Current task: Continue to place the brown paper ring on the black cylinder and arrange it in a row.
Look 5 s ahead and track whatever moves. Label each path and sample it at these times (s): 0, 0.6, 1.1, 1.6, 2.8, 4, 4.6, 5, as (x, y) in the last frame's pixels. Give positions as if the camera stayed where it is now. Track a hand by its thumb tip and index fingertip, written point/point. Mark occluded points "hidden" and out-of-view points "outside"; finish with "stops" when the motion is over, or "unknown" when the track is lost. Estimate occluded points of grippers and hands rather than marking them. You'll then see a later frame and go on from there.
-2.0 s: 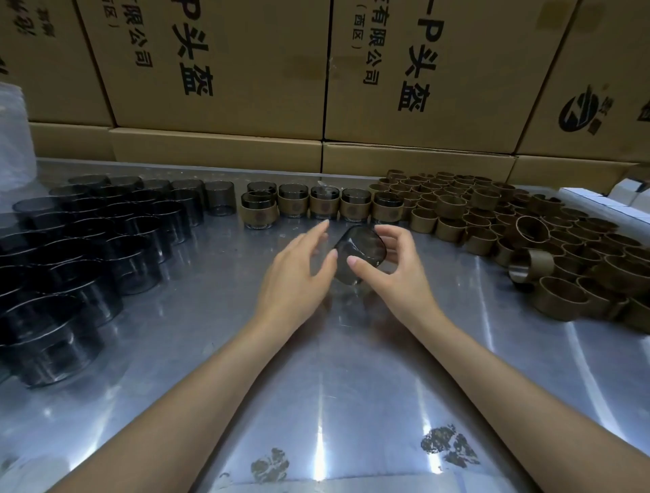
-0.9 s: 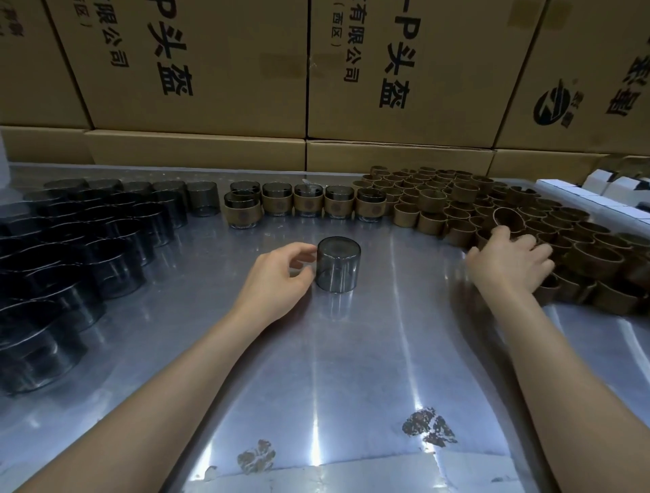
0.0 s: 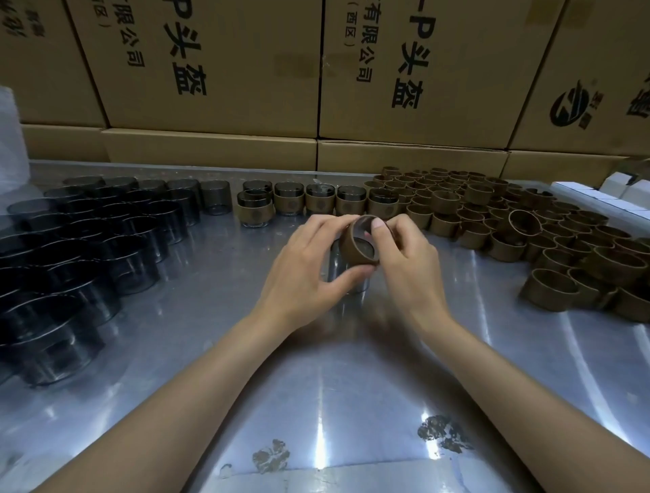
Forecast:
smoky black glass cylinder: (350, 278) (350, 278) (350, 278) (351, 267) (349, 254) (353, 280) (357, 283) (358, 279)
brown paper ring: (362, 241) (360, 239) (356, 246) (350, 238) (351, 232) (352, 263) (356, 272) (354, 275)
left hand: (373, 264)/(358, 215) (366, 250)/(368, 231) (361, 256)/(335, 225) (343, 242)/(347, 243) (335, 231)/(325, 221) (333, 214)/(346, 258) (329, 218)/(344, 262) (371, 275)/(358, 263)
right hand: (376, 220)/(372, 239) (383, 237)/(366, 224) (372, 240)/(349, 232) (354, 237)/(349, 240) (361, 231)/(336, 242) (367, 221)/(339, 256) unknown

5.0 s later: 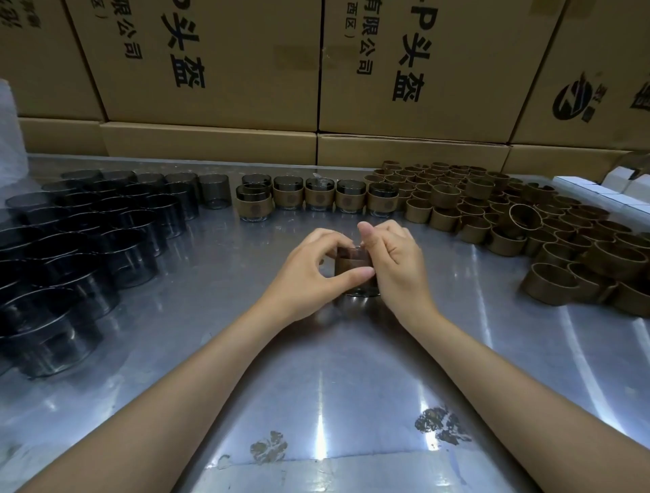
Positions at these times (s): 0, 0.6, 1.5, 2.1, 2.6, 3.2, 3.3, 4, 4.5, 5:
smoky black glass cylinder: (356, 271) (306, 217) (292, 204) stops
brown paper ring: (352, 268) (308, 220) (295, 207) (289, 208) stops
smoky black glass cylinder: (214, 191) (214, 191) (214, 191) (214, 191) (216, 184) (215, 192) (224, 196) (328, 243) (349, 247) (351, 255)
left hand: (369, 269)/(357, 256) (315, 220)/(303, 209) (289, 211)/(288, 187) (247, 192)/(239, 167) (219, 213)/(214, 175) (226, 209)/(216, 209) (233, 213)/(225, 219) (306, 238)/(326, 241) (318, 250)/(331, 236) (318, 265)/(335, 240)
right hand: (363, 218)/(349, 235) (354, 234)/(348, 239) (351, 237)/(344, 243) (354, 237)/(347, 243) (352, 238)/(346, 244) (351, 239)/(347, 246) (351, 238)/(347, 245) (319, 264)/(335, 235) (334, 258)/(357, 219) (362, 228)/(379, 214)

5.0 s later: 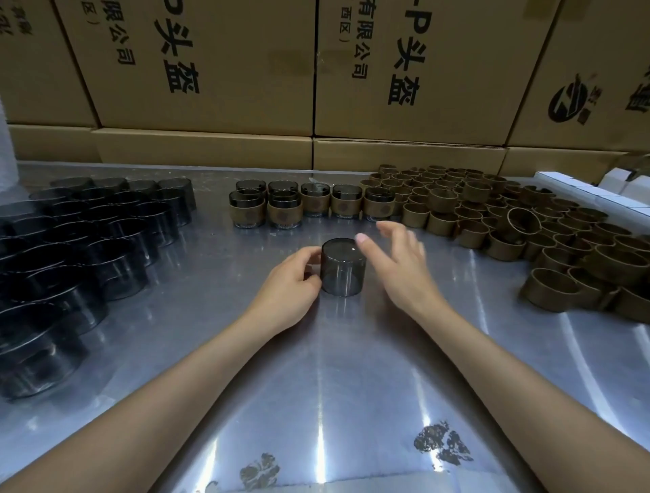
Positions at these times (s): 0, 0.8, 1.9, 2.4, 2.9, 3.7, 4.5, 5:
smoky black glass cylinder: (343, 267) (343, 267) (339, 272) (344, 271) (353, 261) (360, 253) (346, 255) (353, 252)
brown paper ring: (471, 233) (470, 226) (340, 237) (345, 237) (352, 226) (362, 224) (350, 234) (353, 259)
left hand: (313, 273)/(330, 247) (317, 274)/(329, 250) (338, 241)/(350, 242) (346, 241)/(355, 236) (354, 226)/(361, 219) (335, 222)/(349, 228) (339, 234)/(344, 239) (330, 248)/(357, 254)
right hand: (357, 235)/(375, 220) (447, 245)/(457, 238) (358, 254)/(354, 224) (358, 243)/(343, 239) (344, 233)/(340, 233) (387, 228)/(377, 219) (370, 240)/(342, 243) (387, 259)/(347, 250)

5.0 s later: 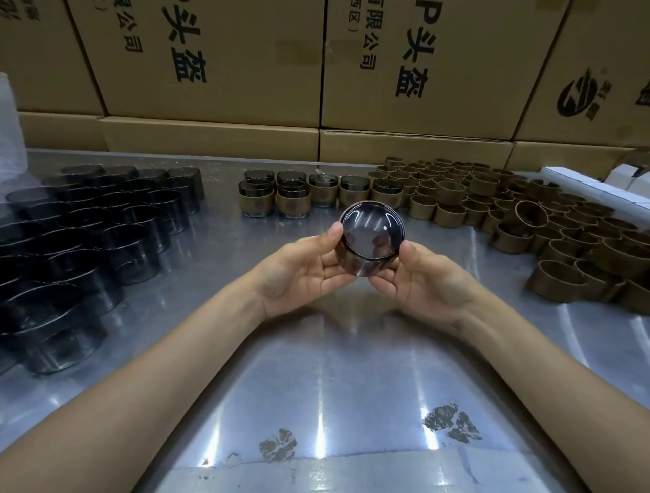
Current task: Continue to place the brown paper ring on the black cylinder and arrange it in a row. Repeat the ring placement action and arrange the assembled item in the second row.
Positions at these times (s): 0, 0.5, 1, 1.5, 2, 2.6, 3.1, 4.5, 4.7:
smoky black glass cylinder: (369, 238) (363, 261) (348, 256) (349, 229) (340, 208) (333, 203) (326, 202) stops
brown paper ring: (369, 244) (362, 243) (347, 265) (349, 235) (340, 213) (332, 207) (326, 207) stops
smoky black glass cylinder: (52, 328) (52, 328) (52, 328) (52, 328) (52, 328) (52, 328) (52, 328) (52, 328) (78, 320)
left hand: (346, 233)/(370, 241) (336, 201)/(364, 243) (331, 226)/(341, 246) (253, 207)/(236, 193) (254, 203)/(230, 189) (265, 204)/(244, 190) (265, 204)/(246, 190) (221, 260)/(170, 223) (234, 264)/(183, 223)
right hand: (402, 245)/(361, 237) (391, 218)/(347, 238) (359, 256)/(356, 251) (340, 236)/(362, 205) (331, 217)/(360, 221) (325, 214)/(349, 222) (327, 210)/(343, 223) (340, 271)/(340, 262) (339, 270)/(338, 261)

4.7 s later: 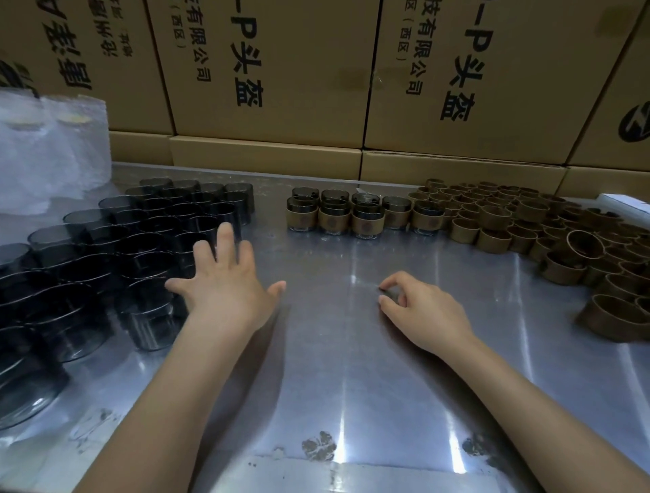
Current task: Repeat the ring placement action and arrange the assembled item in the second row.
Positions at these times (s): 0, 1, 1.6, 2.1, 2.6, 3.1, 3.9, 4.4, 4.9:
smoky black glass cylinder: (155, 313) (388, 271) (399, 279) (401, 282) stops
brown paper ring: (581, 247) (581, 247) (581, 247) (581, 247) (581, 247) (577, 243) (431, 237) (400, 256) (403, 261)
left hand: (283, 274)/(242, 235) (413, 282)/(419, 259) (394, 276)/(386, 257) (388, 276)/(385, 264) (390, 278)/(386, 265) (391, 279)/(387, 265) (404, 291)/(384, 235) (415, 283)/(403, 236) (408, 291)/(405, 243)
right hand: (379, 287)/(379, 279) (374, 291)/(376, 263) (383, 282)/(407, 234) (448, 255)/(448, 236) (523, 261)/(541, 252) (532, 262)/(546, 262) (423, 248)/(425, 221) (423, 237)/(415, 216) (420, 249)/(397, 246)

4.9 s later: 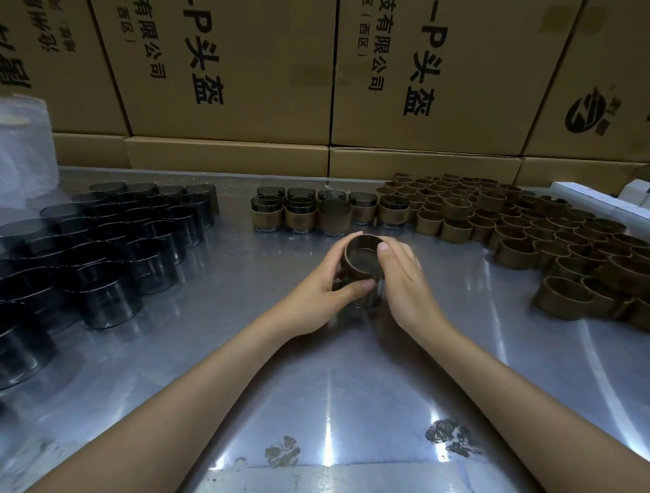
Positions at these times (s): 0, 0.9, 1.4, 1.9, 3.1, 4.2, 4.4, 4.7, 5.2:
smoky black glass cylinder: (363, 282) (361, 270) (362, 270) (353, 268) (362, 287) (365, 297) (366, 297) (341, 281) (373, 246)
brown paper ring: (364, 256) (361, 238) (363, 245) (357, 245) (361, 269) (365, 284) (367, 283) (340, 272) (370, 249)
left hand: (371, 285)/(367, 238) (343, 225)/(362, 252) (338, 236)/(353, 248) (342, 232)/(362, 236) (333, 214)/(352, 265) (336, 226)/(341, 278) (336, 228)/(344, 280) (316, 224)/(329, 267) (273, 205)/(283, 206)
right hand: (382, 243)/(359, 241) (379, 233)/(356, 246) (382, 237)/(361, 240) (371, 242)/(340, 264) (381, 223)/(352, 265) (385, 220)/(366, 260) (392, 218)/(370, 266) (338, 275)/(340, 272) (355, 252)/(385, 231)

